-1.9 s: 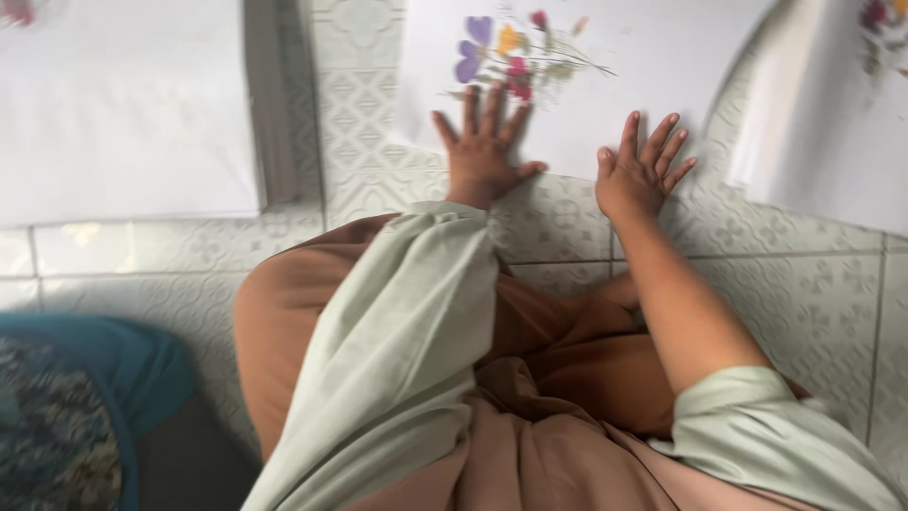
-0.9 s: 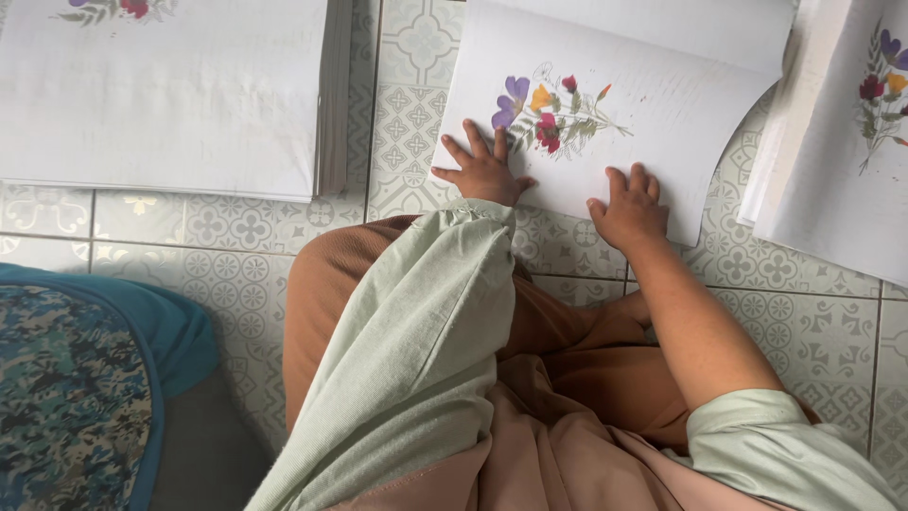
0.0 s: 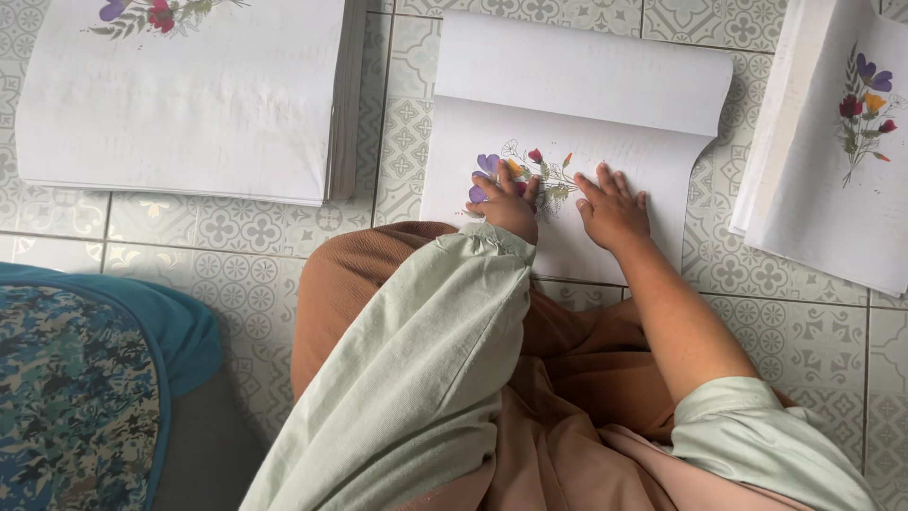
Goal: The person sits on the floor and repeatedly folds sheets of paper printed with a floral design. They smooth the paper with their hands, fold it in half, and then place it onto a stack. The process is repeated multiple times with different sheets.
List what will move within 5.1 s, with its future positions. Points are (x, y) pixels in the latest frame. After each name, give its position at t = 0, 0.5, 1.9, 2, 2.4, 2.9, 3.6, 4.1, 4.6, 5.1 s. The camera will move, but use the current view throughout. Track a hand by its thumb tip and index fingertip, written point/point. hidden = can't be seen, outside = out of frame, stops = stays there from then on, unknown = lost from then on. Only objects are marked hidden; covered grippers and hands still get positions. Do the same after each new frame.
white paper sheet with floral print: (570, 149) (567, 148) (565, 151) (563, 149) (560, 151) (565, 155) (552, 156) (563, 154) (570, 160) (573, 158)
left hand: (521, 217)/(539, 178) (529, 206)/(537, 172) (565, 75)/(555, 36) (564, 76)/(556, 38) (563, 84)/(556, 43) (565, 102)/(552, 33) (466, 44)/(437, 10) (431, 136)/(426, 115) (468, 154)/(431, 159) (473, 169)/(444, 180)
right hand: (581, 199)/(578, 178) (569, 140)/(570, 119) (565, 139)/(571, 111) (565, 132)/(571, 106) (557, 37)/(572, 33) (578, 43)/(600, 20) (662, 64)/(694, 43) (671, 171)/(698, 163) (688, 258)/(714, 258) (676, 230)/(700, 229)

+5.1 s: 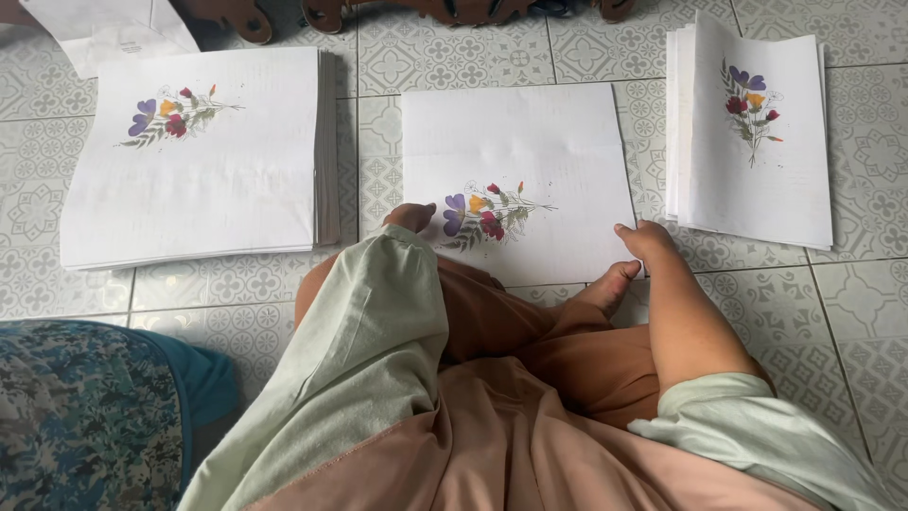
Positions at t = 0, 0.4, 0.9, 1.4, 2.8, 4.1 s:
white paper sheet with floral print: (516, 182) (515, 183) (525, 172) (532, 171) (534, 108) (546, 130)
left hand: (435, 203)/(414, 219) (428, 203)/(409, 217) (428, 197)/(409, 203) (415, 204)/(411, 206) (410, 127)/(397, 116) (419, 175)/(409, 173)
right hand: (616, 226)/(640, 224) (622, 223)/(640, 225) (638, 209)/(648, 211) (651, 203)/(654, 209) (670, 181)/(686, 184) (631, 211)/(645, 209)

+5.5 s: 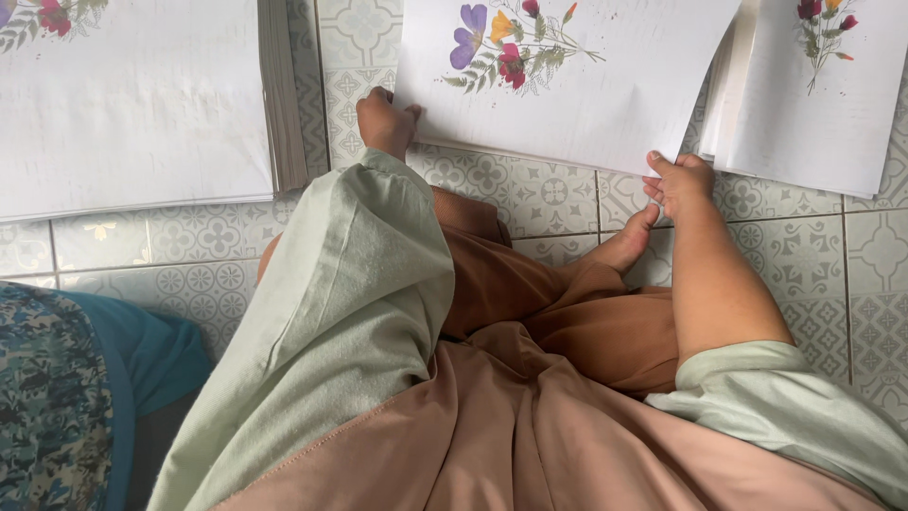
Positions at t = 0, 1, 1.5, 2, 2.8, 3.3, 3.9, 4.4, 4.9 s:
white paper sheet with floral print: (560, 60) (549, 67) (554, 62) (553, 66) (548, 67) (547, 68) (514, 66) (512, 81) (502, 90)
left hand: (416, 106)/(391, 105) (409, 122)/(388, 102) (411, 111)/(389, 101) (414, 108)/(388, 100) (519, 133)/(498, 85) (475, 110)/(477, 87) (488, 101)/(461, 60) (488, 108)/(478, 59) (489, 110)/(479, 60)
right hand: (650, 151)/(668, 158) (640, 155)/(662, 165) (640, 154)/(660, 164) (641, 157)/(667, 168) (639, 157)/(672, 146) (576, 213)/(597, 206) (479, 210)/(477, 210) (553, 31)/(598, 8) (513, 26)/outside

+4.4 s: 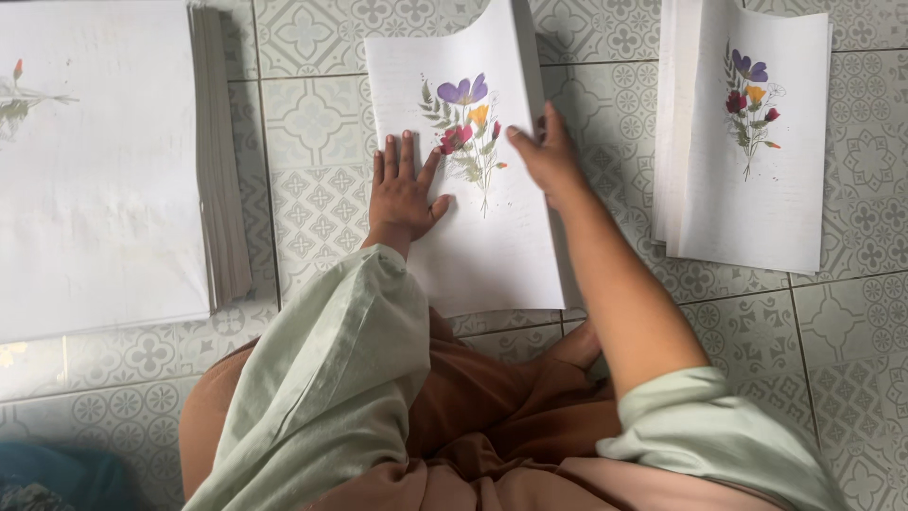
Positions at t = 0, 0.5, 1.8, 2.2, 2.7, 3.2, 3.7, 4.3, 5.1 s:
left hand: (449, 196)/(437, 149) (450, 197)/(438, 149) (460, 202)/(446, 152) (460, 203)/(447, 151) (463, 198)/(447, 150) (463, 199)/(447, 149) (460, 188)/(460, 149) (512, 244)/(508, 194) (528, 279)/(539, 232)
right hand: (508, 129)/(550, 104) (470, 118)/(508, 87) (464, 174)/(479, 141) (495, 156)/(515, 123) (506, 204)/(490, 170) (515, 232)/(500, 188) (550, 222)/(557, 214) (545, 211)/(566, 220) (543, 205)/(564, 168)

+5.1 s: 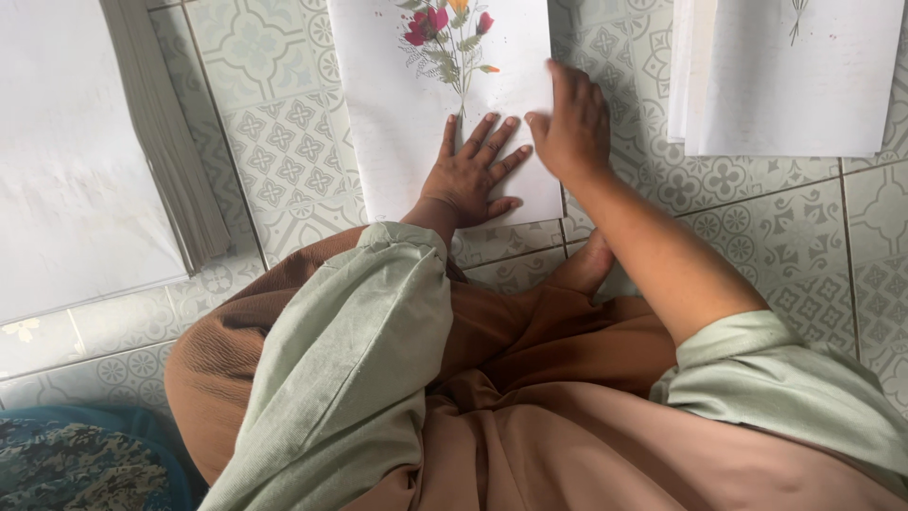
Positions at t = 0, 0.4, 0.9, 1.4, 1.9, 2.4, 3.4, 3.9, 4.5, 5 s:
white paper sheet with floral print: (447, 74) (450, 65) (456, 79) (454, 70) (456, 70) (459, 86) (469, 92) (465, 86) (462, 86) (470, 73)
left hand: (520, 203)/(530, 147) (519, 205)/(525, 157) (522, 209)/(535, 160) (523, 205)/(535, 157) (423, 132)/(398, 82) (425, 152)/(413, 91) (431, 155)/(429, 97) stops
right hand: (531, 114)/(551, 64) (476, 114)/(483, 70) outside (444, 39)/outside (427, 133)/(426, 92) outside outside outside outside (480, 169)/(518, 117)

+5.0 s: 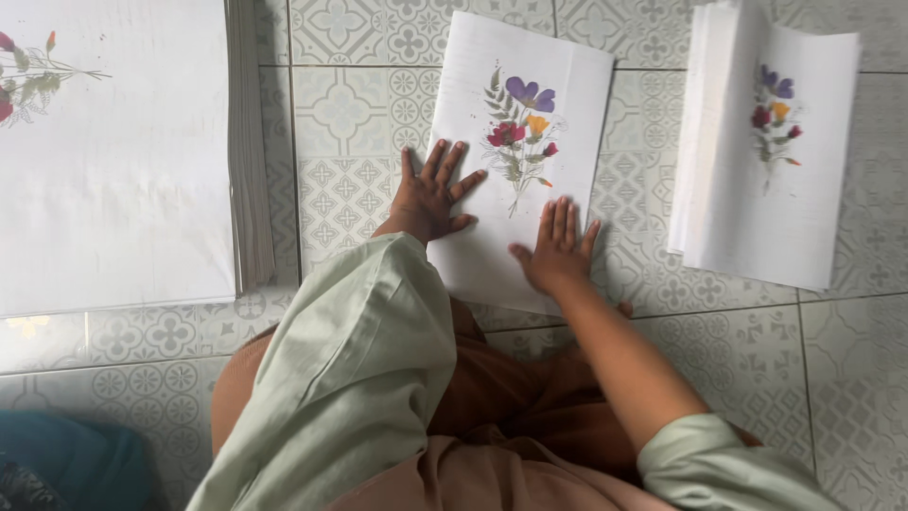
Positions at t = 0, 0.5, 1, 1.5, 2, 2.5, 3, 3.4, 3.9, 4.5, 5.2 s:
white paper sheet with floral print: (514, 163) (507, 178) (506, 196) (502, 187) (502, 174) (515, 169) (786, 138) (776, 155) (744, 191) stops
left hand: (475, 219)/(483, 173) (469, 252)/(452, 209) (448, 254)/(416, 256) (426, 246)/(407, 252) (426, 247)/(402, 251) (423, 226)/(405, 214) (649, 192)/(635, 182) (656, 226)/(640, 183) (512, 173)/(478, 141) (56, 200)/outside (90, 239)/(22, 248)
right hand: (513, 243)/(550, 206) (510, 321)/(529, 277) (552, 304)/(590, 279) (559, 281)/(569, 268) (562, 261)/(567, 243) (584, 260)/(589, 240) (812, 254)/(828, 238) (784, 265)/(800, 255) (804, 278)/(820, 290) (448, 106)/(479, 73) (252, 195)/(294, 177)

